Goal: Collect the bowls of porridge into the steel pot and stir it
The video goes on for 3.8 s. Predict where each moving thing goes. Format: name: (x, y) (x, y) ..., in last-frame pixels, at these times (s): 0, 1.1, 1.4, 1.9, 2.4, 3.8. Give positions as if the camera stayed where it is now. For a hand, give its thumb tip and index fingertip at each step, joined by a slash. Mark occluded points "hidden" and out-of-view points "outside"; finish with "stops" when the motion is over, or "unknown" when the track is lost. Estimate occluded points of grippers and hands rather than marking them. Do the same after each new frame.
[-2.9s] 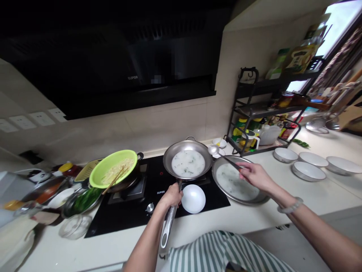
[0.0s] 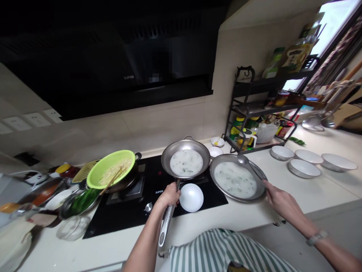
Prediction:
steel ladle: (252, 168) (198, 161) (199, 161) (202, 162) (202, 163) (253, 166)
right hand: (267, 192)/(261, 186) (205, 167)/(203, 164) (207, 166)/(206, 162) (213, 166)/(209, 163) (215, 167)/(211, 163) (269, 190)/(262, 181)

